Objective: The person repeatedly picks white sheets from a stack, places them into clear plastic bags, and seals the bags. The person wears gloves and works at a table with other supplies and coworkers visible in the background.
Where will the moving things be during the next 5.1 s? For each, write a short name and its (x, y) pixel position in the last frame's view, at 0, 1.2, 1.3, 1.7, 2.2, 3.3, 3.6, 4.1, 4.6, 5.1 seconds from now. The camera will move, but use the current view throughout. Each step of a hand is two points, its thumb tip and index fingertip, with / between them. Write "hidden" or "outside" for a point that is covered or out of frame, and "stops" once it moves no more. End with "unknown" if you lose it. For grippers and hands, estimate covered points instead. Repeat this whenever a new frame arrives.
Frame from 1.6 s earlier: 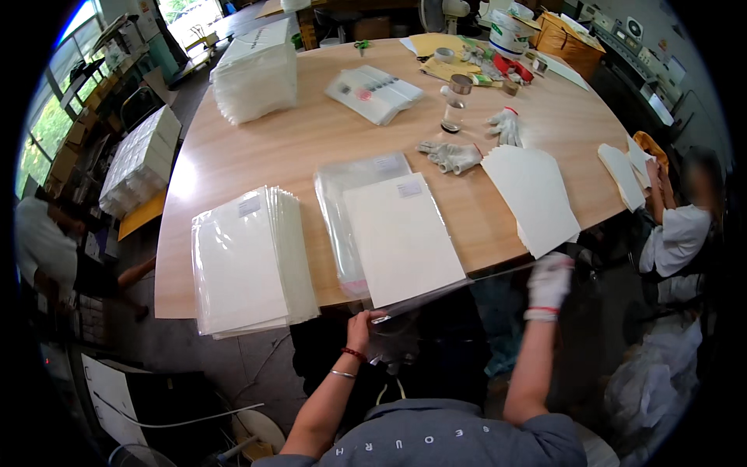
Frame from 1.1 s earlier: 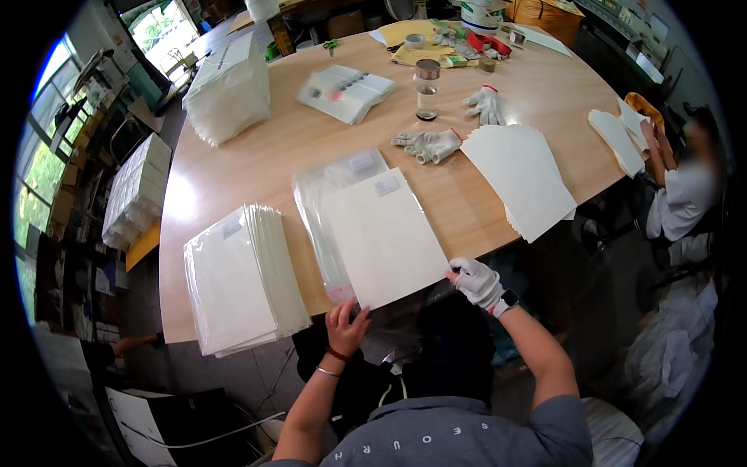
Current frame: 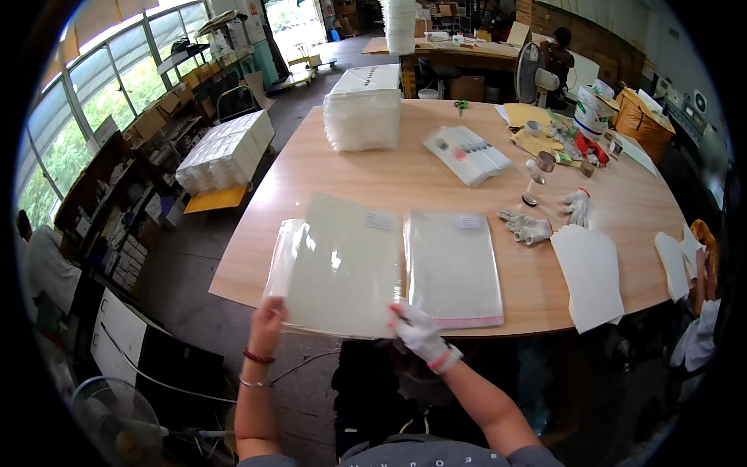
white sheet in clear bag: (344, 266) (323, 272) stops
white sheet: (589, 274) (589, 274) (589, 274) (589, 274) (589, 274) (539, 321) (493, 345) (502, 342) (480, 328) (472, 294)
clear plastic bag: (452, 267) (452, 267) (452, 267) (452, 267) (452, 267) (452, 267) (452, 267) (448, 261) (476, 309) (474, 289)
left hand: (290, 314)/(290, 304) (288, 278)/(271, 267) (297, 280)/(280, 263) (331, 300)/(323, 276) (325, 301)/(319, 277) (429, 297)/(430, 293) (427, 297)/(428, 288) (434, 308)/(434, 311) (467, 359)/(473, 353) (433, 358)/(439, 355)
right hand: (398, 323)/(395, 311) (547, 345)/(543, 350) (542, 352)/(540, 356) (380, 310)/(372, 300) (559, 357)/(559, 357) (584, 357)/(577, 347) (539, 378)/(532, 372) (536, 384)/(534, 375) (498, 375)/(495, 376) (474, 360)/(471, 361)

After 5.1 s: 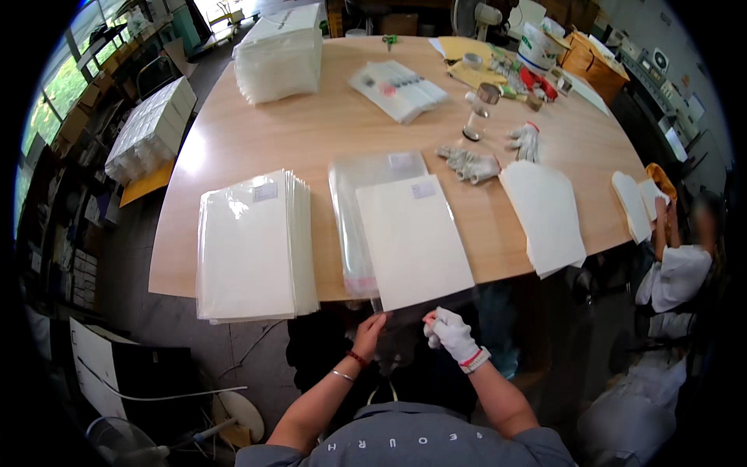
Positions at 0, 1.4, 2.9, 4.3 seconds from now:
white sheet: (414, 242) (407, 249) (245, 246) (245, 246)
clear plastic bag: (414, 242) (412, 249) (245, 246) (245, 246)
white sheet: (546, 215) (546, 215) (546, 215) (449, 299)
clear plastic bag: (349, 216) (349, 216) (349, 216) (388, 207)
left hand: (384, 317)/(390, 312) (372, 307)/(362, 309) (237, 281)/(222, 259) (367, 253)/(368, 248)
right hand: (428, 317)/(425, 318) (461, 291)/(468, 293) (526, 277)/(522, 276) (502, 331)/(494, 317)

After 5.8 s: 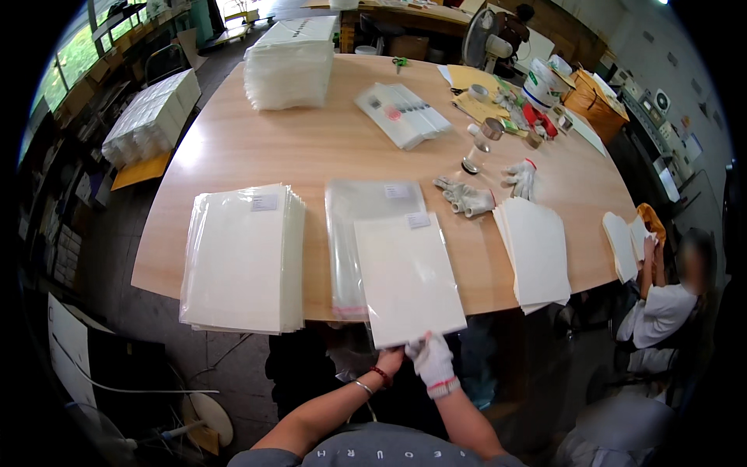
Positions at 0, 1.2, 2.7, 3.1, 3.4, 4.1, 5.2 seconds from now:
white sheet: (409, 280) (400, 268) (230, 250) (235, 256) stops
clear plastic bag: (409, 280) (400, 268) (230, 250) (235, 256) stops
white sheet: (537, 250) (537, 250) (537, 250) (537, 250) (537, 250) (542, 252) (447, 319)
left hand: (407, 342)/(409, 336) (345, 334)/(352, 335) (181, 307)/(177, 291) (223, 297)/(213, 272) (218, 292)/(202, 269) (358, 279)/(357, 275) (401, 337)/(412, 324)
right hand: (430, 331)/(425, 333) (504, 354)/(504, 353) (284, 311)/(281, 300) (388, 307)/(388, 305) (519, 305)/(527, 297) (557, 297)/(556, 291) (480, 364)/(472, 362)

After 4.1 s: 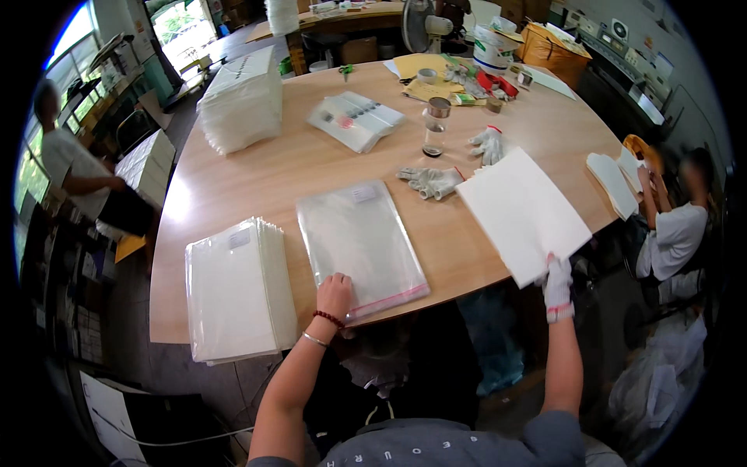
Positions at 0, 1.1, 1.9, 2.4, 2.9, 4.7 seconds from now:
white sheet: (523, 215) (438, 306) (425, 313) (410, 307) (395, 274) (385, 267)
clear plastic bag: (361, 249) (361, 249) (357, 244) (359, 249) (396, 274) (385, 267)
left hand: (348, 287)/(347, 282) (399, 332)/(406, 317) (338, 286)/(340, 289) (366, 296)/(361, 290) (405, 338)/(408, 331) (345, 349)/(342, 333)
right hand: (552, 256)/(550, 250) (486, 343)/(475, 342) (480, 343)/(473, 339) (459, 346)/(454, 354) (423, 323)/(419, 325) (507, 333)/(507, 331)

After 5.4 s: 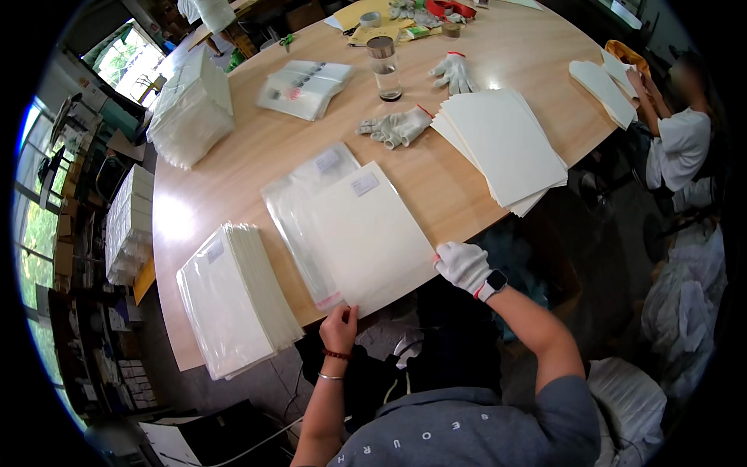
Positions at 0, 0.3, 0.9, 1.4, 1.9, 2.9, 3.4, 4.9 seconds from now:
white sheet: (366, 238) (370, 238) (220, 291) (224, 301) stops
clear plastic bag: (366, 238) (370, 238) (220, 291) (224, 301) stops
white sheet: (505, 145) (505, 145) (505, 145) (505, 145) (503, 141) (422, 272) (417, 273) (374, 230)
clear plastic bag: (289, 215) (289, 215) (289, 215) (289, 215) (289, 215) (319, 218) (315, 219) (368, 234)
left hand: (354, 308)/(349, 312) (345, 310)/(350, 309) (216, 359)/(206, 348) (243, 339)/(226, 324) (306, 328)/(305, 316) (319, 261)/(312, 261) (337, 273)/(333, 273) (364, 314)/(380, 311)
right hand: (439, 258)/(447, 257) (440, 261)/(443, 254) (273, 324)/(269, 315) (377, 264)/(376, 260) (520, 193)/(524, 194) (491, 300)/(485, 297) (480, 304)/(474, 298) (368, 325)/(369, 319)

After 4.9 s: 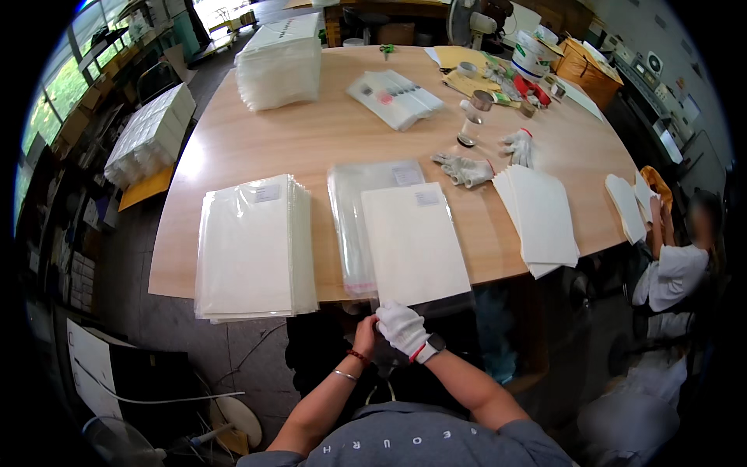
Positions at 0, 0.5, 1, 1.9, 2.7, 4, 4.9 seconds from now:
white sheet: (416, 244) (413, 245) (411, 247) (325, 240) (245, 249) stops
clear plastic bag: (416, 244) (412, 245) (410, 247) (325, 240) (245, 249) stops
white sheet: (542, 215) (542, 215) (542, 215) (542, 215) (542, 215) (454, 310) (418, 273)
clear plastic bag: (350, 222) (350, 222) (350, 222) (350, 222) (350, 222) (383, 218) (419, 263)
left hand: (372, 315)/(385, 318) (359, 319)/(361, 308) (374, 310)/(367, 310) (270, 302)/(270, 290) (236, 283)/(221, 260) (376, 268)/(375, 263) (426, 321)/(427, 315)
right hand: (379, 324)/(381, 319) (510, 327)/(512, 324) (463, 291)/(466, 291) (384, 296)/(378, 286) (515, 258)/(521, 252) (509, 344)/(501, 333) (444, 325)/(441, 322)

